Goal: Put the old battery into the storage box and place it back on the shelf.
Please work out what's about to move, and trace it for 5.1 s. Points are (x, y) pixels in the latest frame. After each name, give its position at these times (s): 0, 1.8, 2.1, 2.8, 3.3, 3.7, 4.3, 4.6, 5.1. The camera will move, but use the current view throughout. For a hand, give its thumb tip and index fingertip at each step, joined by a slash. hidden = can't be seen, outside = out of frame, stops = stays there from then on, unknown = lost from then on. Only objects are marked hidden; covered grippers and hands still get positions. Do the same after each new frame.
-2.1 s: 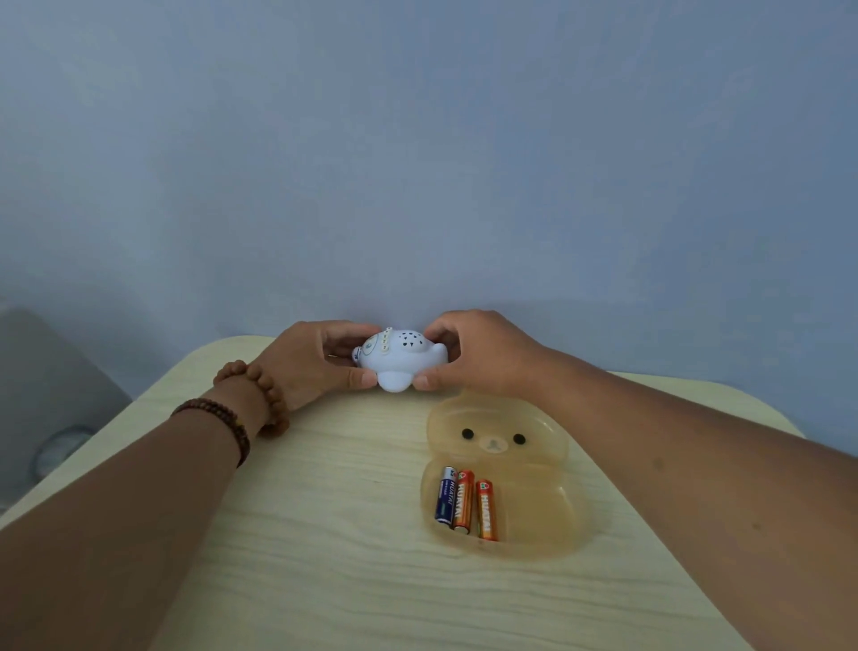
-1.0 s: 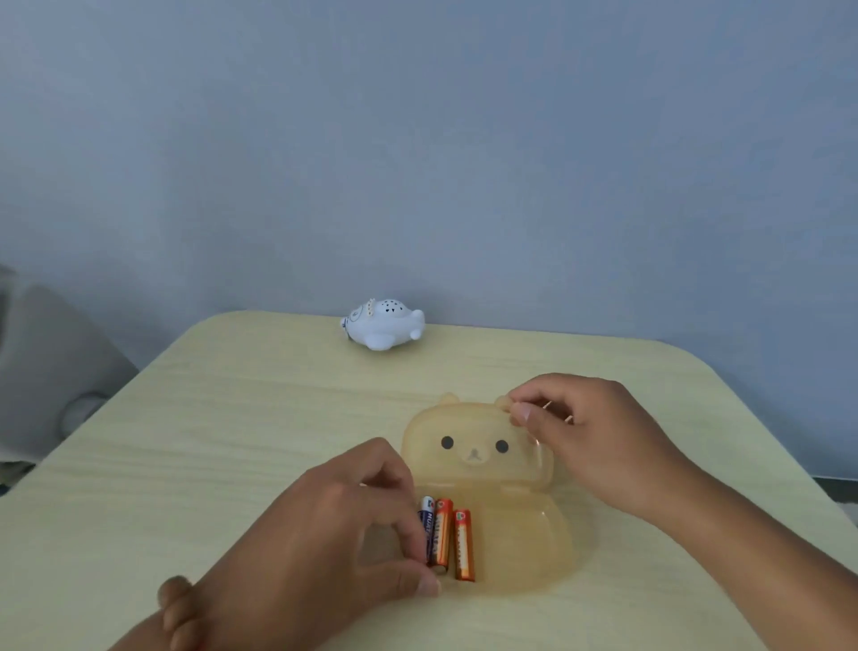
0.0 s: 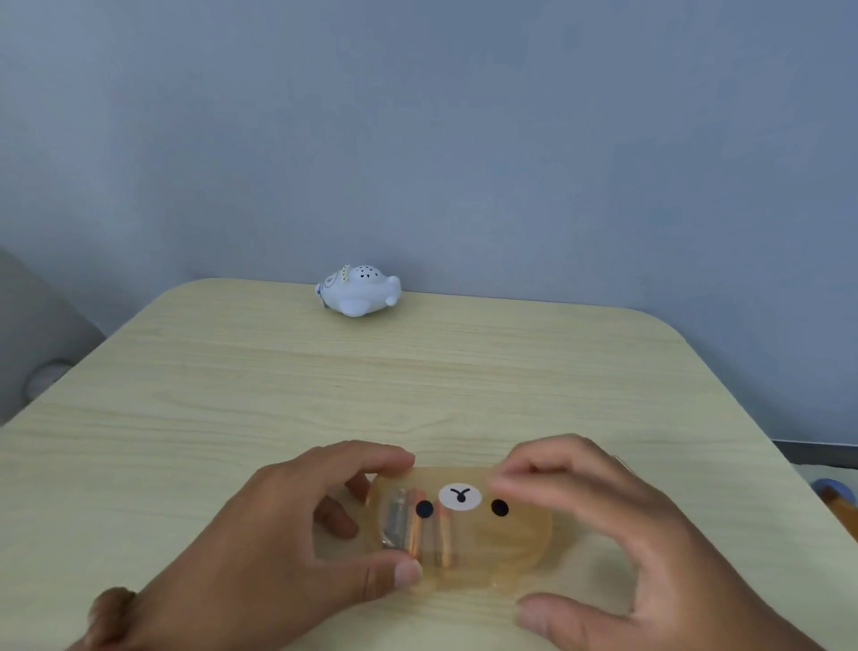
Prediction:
yellow bear-face storage box with batteries: (460, 526) (347, 365) (352, 196) hidden hidden hidden hidden hidden hidden
left hand: (420, 609)/(419, 446) (277, 414)/(305, 285) (274, 222)/(315, 120) unknown

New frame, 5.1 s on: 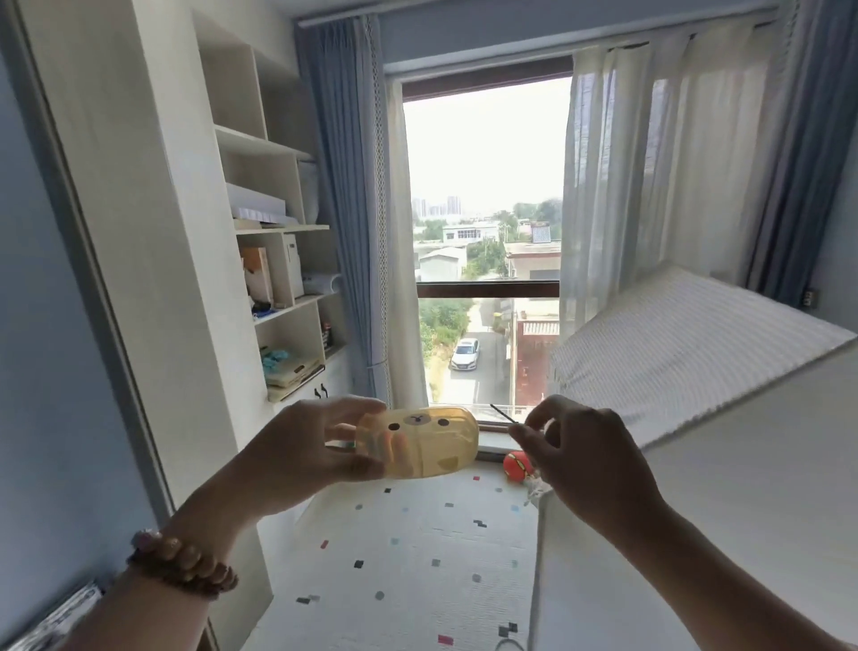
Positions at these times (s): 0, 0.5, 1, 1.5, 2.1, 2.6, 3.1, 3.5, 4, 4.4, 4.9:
yellow bear-face storage box with batteries: (417, 443) (408, 344) (393, 312) (410, 294) (402, 284) (364, 278) (320, 285) (309, 291) (304, 297) stops
small screwdriver: (516, 423) (461, 329) (439, 310) (448, 296) (432, 284) (383, 273) (332, 278) (311, 289) stops
left hand: (384, 478)/(388, 407) (388, 357)/(393, 325) (380, 321)/(386, 302) (401, 299)/(403, 288) (397, 288)/(395, 279) (362, 282)/(356, 274) (320, 289)/(313, 280) (309, 295)/(300, 287) (303, 300)/(292, 292) stops
right hand: (507, 428)/(524, 435) (456, 330)/(465, 334) (435, 312)/(441, 315) (444, 296)/(449, 300) (431, 286)/(434, 287) (382, 275)/(386, 277) (331, 278)/(334, 281) (312, 288)/(314, 292) (309, 295)/(312, 297) stops

